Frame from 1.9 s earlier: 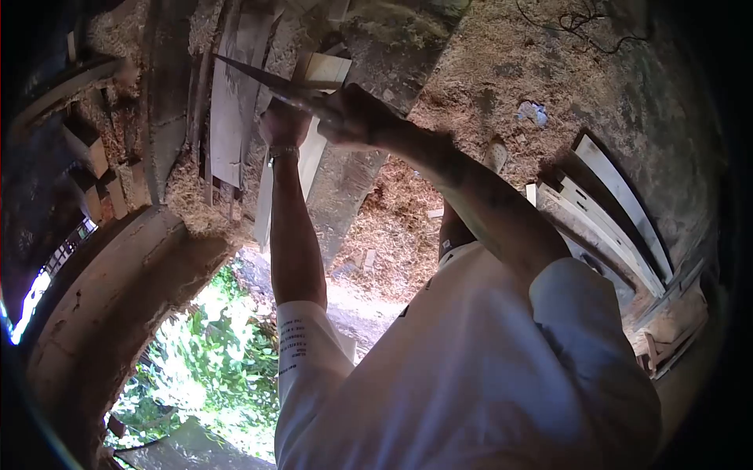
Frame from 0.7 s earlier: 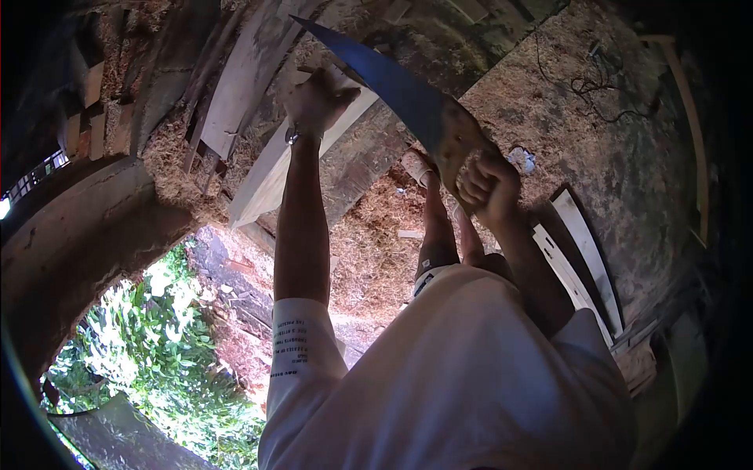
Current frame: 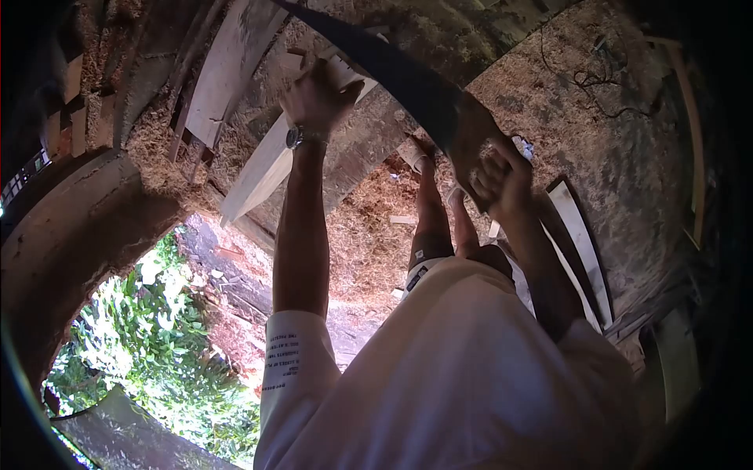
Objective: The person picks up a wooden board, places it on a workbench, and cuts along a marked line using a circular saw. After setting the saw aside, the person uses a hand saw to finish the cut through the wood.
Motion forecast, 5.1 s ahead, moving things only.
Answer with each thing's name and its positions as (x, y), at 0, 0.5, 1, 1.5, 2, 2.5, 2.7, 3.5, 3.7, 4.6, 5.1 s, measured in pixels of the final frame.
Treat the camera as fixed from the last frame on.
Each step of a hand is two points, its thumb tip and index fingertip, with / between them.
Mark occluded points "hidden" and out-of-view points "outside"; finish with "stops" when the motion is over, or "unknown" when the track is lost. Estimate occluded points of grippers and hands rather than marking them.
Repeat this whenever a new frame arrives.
hand saw with wooden handle: (418, 92) (419, 94) (413, 88) (490, 79) (625, 153) (554, 143) (544, 140) (428, 140) (430, 154) (391, 96) (447, 151)
pale wooden board with notched ends: (282, 150) (282, 149) (283, 149) (285, 141) (327, 149) (344, 188) (350, 184) (305, 160) (306, 163) (311, 155) (310, 146)
left hand: (358, 85)/(331, 67) (358, 86)/(332, 69) (361, 82)/(334, 67) (353, 79)/(321, 58) (330, 132)/(312, 117) (396, 171)/(368, 134) (410, 173)/(405, 138) (366, 78)/(349, 87) (374, 83)/(341, 89) (353, 71)/(338, 68) (345, 67)/(342, 67)
right hand: (494, 128)/(503, 158) (498, 130)/(506, 165) (493, 122)/(498, 156) (571, 145)/(562, 175) (653, 248)/(636, 262) (616, 244)/(600, 261) (615, 247)/(601, 261) (479, 233)/(481, 231) (478, 239)/(480, 236) (414, 147)/(415, 142) (473, 208)/(483, 204)

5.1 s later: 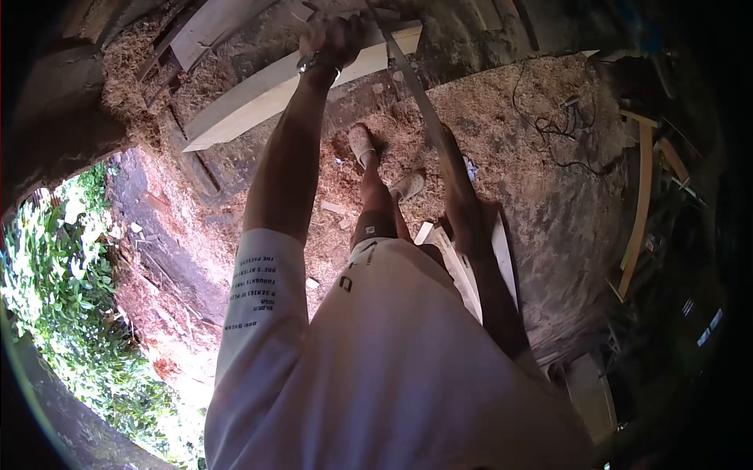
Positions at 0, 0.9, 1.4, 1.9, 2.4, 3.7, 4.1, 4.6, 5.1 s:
hand saw with wooden handle: (426, 112) (424, 125) (429, 135) (428, 136) (428, 146) (433, 135) (421, 35) (415, 76) (438, 75)
pale wooden board with notched ends: (292, 85) (285, 79) (299, 68) (313, 67) (320, 61) (317, 63) (329, 73) (330, 69) (325, 75)
left hand: (355, 28)/(352, 27) (373, 51)/(358, 26) (373, 49)/(351, 29) (371, 47)/(350, 27) (372, 45)/(353, 24) (367, 47)/(356, 23) (376, 49)/(368, 26) (373, 52)/(355, 30) (381, 64)/(371, 34)
right hand: (437, 164)/(444, 168) (420, 154)/(429, 151) (434, 196)/(440, 172) (434, 185)/(437, 159) (444, 221)/(458, 184) (444, 237)/(454, 199) (407, 83)/(419, 34) (415, 146)/(430, 110) (421, 143)/(441, 101)

